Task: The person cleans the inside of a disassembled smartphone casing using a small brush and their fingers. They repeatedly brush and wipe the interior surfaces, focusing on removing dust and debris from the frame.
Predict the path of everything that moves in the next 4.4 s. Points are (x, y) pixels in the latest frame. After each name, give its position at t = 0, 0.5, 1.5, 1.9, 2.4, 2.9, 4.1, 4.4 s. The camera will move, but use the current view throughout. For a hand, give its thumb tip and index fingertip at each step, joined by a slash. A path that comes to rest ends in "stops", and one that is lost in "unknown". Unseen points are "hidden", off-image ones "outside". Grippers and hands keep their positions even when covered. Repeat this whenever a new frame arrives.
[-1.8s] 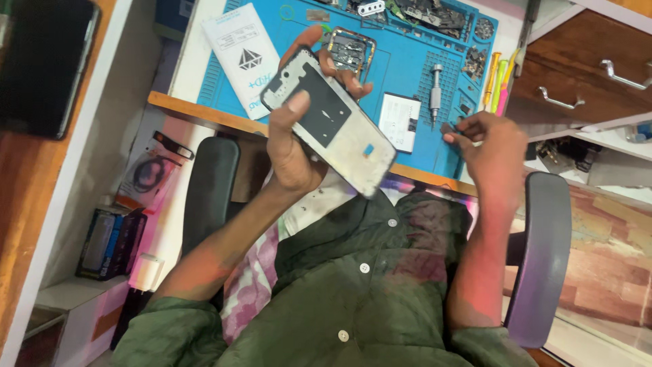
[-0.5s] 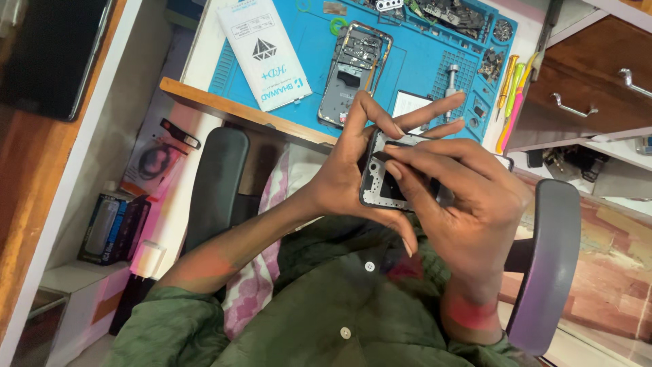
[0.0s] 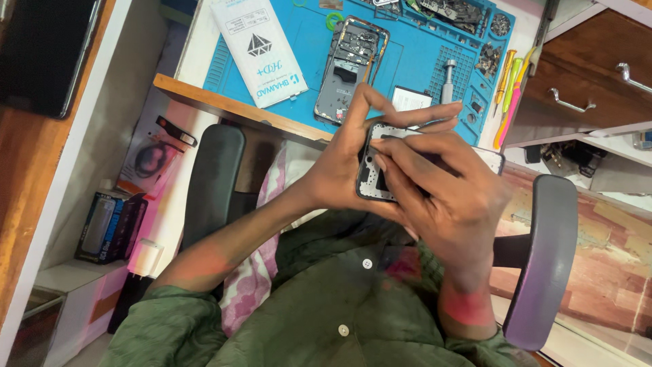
silver phone frame with black patch: (428, 170) (429, 177) (421, 173) (418, 171) (413, 182) (366, 189) (377, 181) (379, 183)
small flat black cleaning tool: (374, 152) (378, 161) (370, 160) (361, 182) (376, 184) (590, 121) (393, 111) (395, 114)
left hand: (413, 223)/(399, 124) (411, 216)/(434, 102) (401, 215)/(426, 116) (397, 220)/(424, 107) (403, 224)/(435, 114) (343, 116)/(418, 92) (348, 113)/(424, 109) (350, 117)/(421, 109)
right hand: (386, 158)/(389, 139) (389, 172)/(395, 151) (381, 167)/(384, 149) (376, 185)/(372, 170) (399, 187)/(389, 169) (608, 132)/(579, 146) (394, 128)/(406, 103) (394, 129)/(407, 104)

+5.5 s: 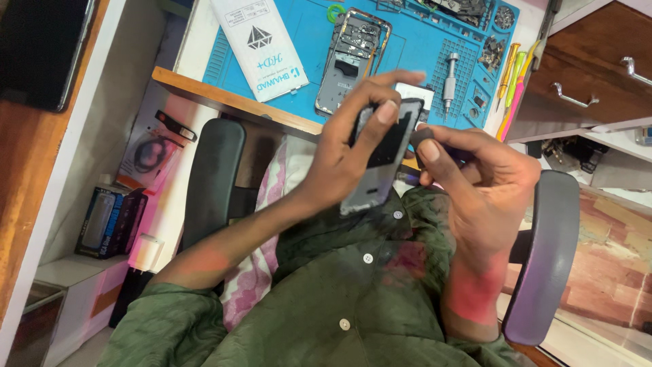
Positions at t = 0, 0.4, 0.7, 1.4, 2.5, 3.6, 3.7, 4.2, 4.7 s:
silver phone frame with black patch: (382, 156) (378, 159) (375, 160) (401, 171) (398, 175) (396, 182) (395, 185) (391, 183) (374, 176)
small flat black cleaning tool: (422, 139) (442, 146) (440, 135) (413, 114) (394, 125) (372, 135) (362, 140) (361, 136) (381, 114)
left hand: (387, 111)/(396, 114) (386, 119)/(398, 114) (332, 93)/(400, 94) (340, 119)/(419, 87) (340, 128)/(417, 96) (334, 131)/(417, 97) (328, 127)/(416, 99) (329, 116)/(420, 101) (370, 98)/(433, 88)
right hand: (427, 146)/(431, 129) (450, 151)/(451, 126) (451, 141)/(438, 131) (416, 128)/(426, 107) (394, 132)/(403, 120) (372, 149)/(386, 132) (365, 151)/(376, 134) (366, 143)/(374, 125) (382, 124)/(389, 109)

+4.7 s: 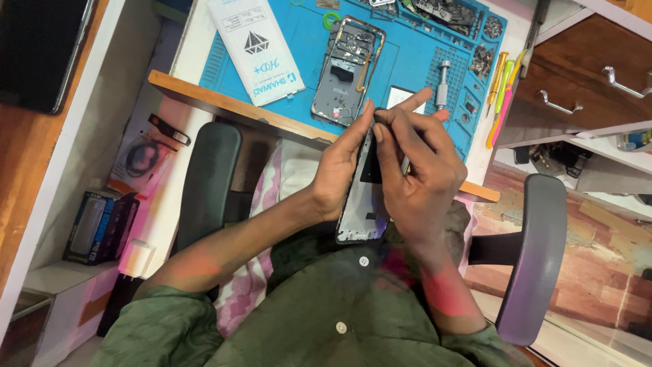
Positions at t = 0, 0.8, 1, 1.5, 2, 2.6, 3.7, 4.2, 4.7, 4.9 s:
small flat black cleaning tool: (379, 118) (391, 140) (380, 113) (380, 112) (373, 125) (339, 234) (383, 115) (344, 177) (372, 166) (383, 120)
left hand: (369, 102)/(429, 93) (353, 101)/(410, 105) (359, 99)/(425, 103) (360, 95)/(423, 107) (364, 105)/(405, 123) (349, 96)/(397, 109) (368, 97)/(404, 113) (347, 97)/(377, 120) (358, 92)/(396, 112) (361, 95)/(417, 101)
right hand: (379, 128)/(387, 113) (394, 155)/(401, 136) (383, 125)/(393, 106) (382, 122)/(392, 106) (373, 136)/(378, 120) (359, 236)/(353, 223) (385, 123)/(393, 106) (350, 188)/(351, 173) (382, 181)/(374, 164) (388, 130)/(393, 110)

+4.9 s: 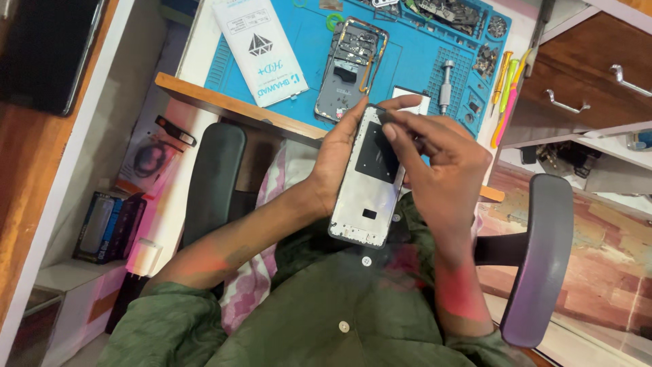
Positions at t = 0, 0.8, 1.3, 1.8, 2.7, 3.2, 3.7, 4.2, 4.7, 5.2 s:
silver phone frame with black patch: (371, 176) (372, 178) (362, 162) (403, 147) (424, 132) (422, 135) (424, 137) (425, 152) (415, 159) (421, 156)
small flat black cleaning tool: (386, 119) (376, 117) (334, 226) (463, 102) (388, 115) (385, 114) (380, 116) (372, 130) (367, 169) (378, 122)
left hand: (364, 94)/(420, 101) (367, 96)/(421, 104) (340, 85)/(372, 105) (367, 98)/(414, 95) (412, 171)/(398, 99) (414, 170)/(401, 103) (412, 172)/(403, 105) (406, 187)/(400, 121) (402, 198)/(402, 124) (409, 191)/(398, 126)
right hand: (390, 130)/(396, 109) (378, 125)/(382, 107) (352, 238)/(339, 223) (461, 111)/(463, 99) (392, 124)/(400, 106) (386, 125)/(397, 108) (382, 129)/(393, 109) (380, 136)/(380, 117) (380, 171)/(374, 154) (381, 134)/(389, 112)

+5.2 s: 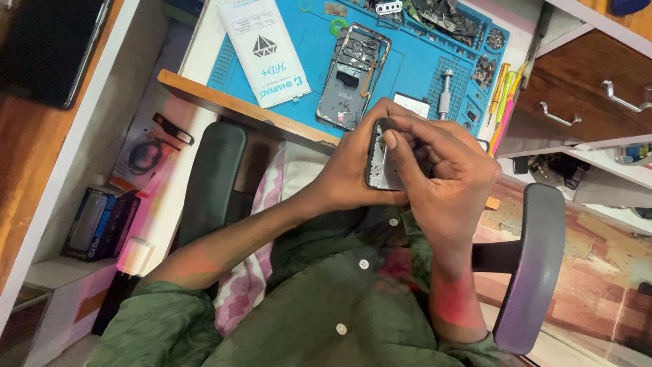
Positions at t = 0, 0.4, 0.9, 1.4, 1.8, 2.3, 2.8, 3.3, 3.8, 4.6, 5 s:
silver phone frame with black patch: (428, 161) (427, 163) (426, 171) (426, 177) (423, 171) (426, 171) (427, 173) (434, 171) (432, 171) (418, 185) (395, 173)
small flat black cleaning tool: (388, 125) (385, 124) (375, 166) (389, 144) (388, 134) (380, 137) (372, 188) (393, 134) (391, 132) (399, 175) (413, 105)
left hand: (415, 195)/(406, 130) (414, 196)/(405, 135) (408, 207)/(416, 135) (409, 217)/(412, 151) (412, 207)/(407, 146) (409, 205)/(405, 143) (414, 209)/(410, 140) (415, 204)/(413, 142) (414, 205)/(411, 138) (409, 212)/(424, 152) (387, 125)/(425, 101)
right hand: (390, 138)/(399, 117) (391, 136)/(400, 117) (381, 173)/(382, 158) (391, 149)/(398, 130) (391, 144)/(401, 126) (386, 146)/(391, 129) (390, 194)/(380, 180) (398, 144)/(406, 125) (396, 144)/(406, 120) (405, 173)/(405, 157) (413, 115)/(424, 108)

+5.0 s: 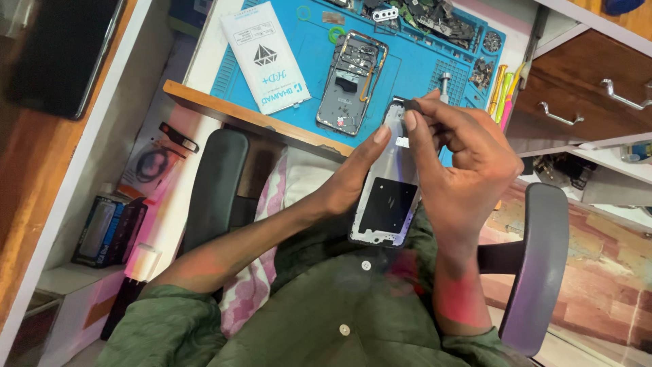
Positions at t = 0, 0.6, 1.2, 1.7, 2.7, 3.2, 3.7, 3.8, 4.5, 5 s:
silver phone frame with black patch: (395, 173) (393, 174) (383, 163) (391, 166) (388, 181) (386, 182) (382, 172) (383, 171) (387, 178) (385, 179)
small flat black cleaning tool: (411, 106) (402, 106) (362, 154) (390, 148) (389, 121) (369, 168) (345, 226) (356, 210) (404, 108) (399, 112)
left hand: (386, 126)/(424, 102) (369, 121)/(421, 111) (362, 103)/(415, 103) (368, 107)/(429, 146) (372, 121)/(422, 183) (372, 121)/(423, 154) (366, 111)/(416, 116) (367, 106)/(419, 118) (372, 117)/(429, 164) (372, 120)/(423, 185)
right hand: (411, 115)/(421, 108) (405, 115)/(416, 103) (370, 165)/(373, 152) (391, 161)/(396, 144) (395, 129)/(400, 113) (377, 174)/(379, 164) (361, 233)/(352, 220) (376, 217)/(367, 201) (405, 120)/(417, 100) (399, 120)/(407, 105)

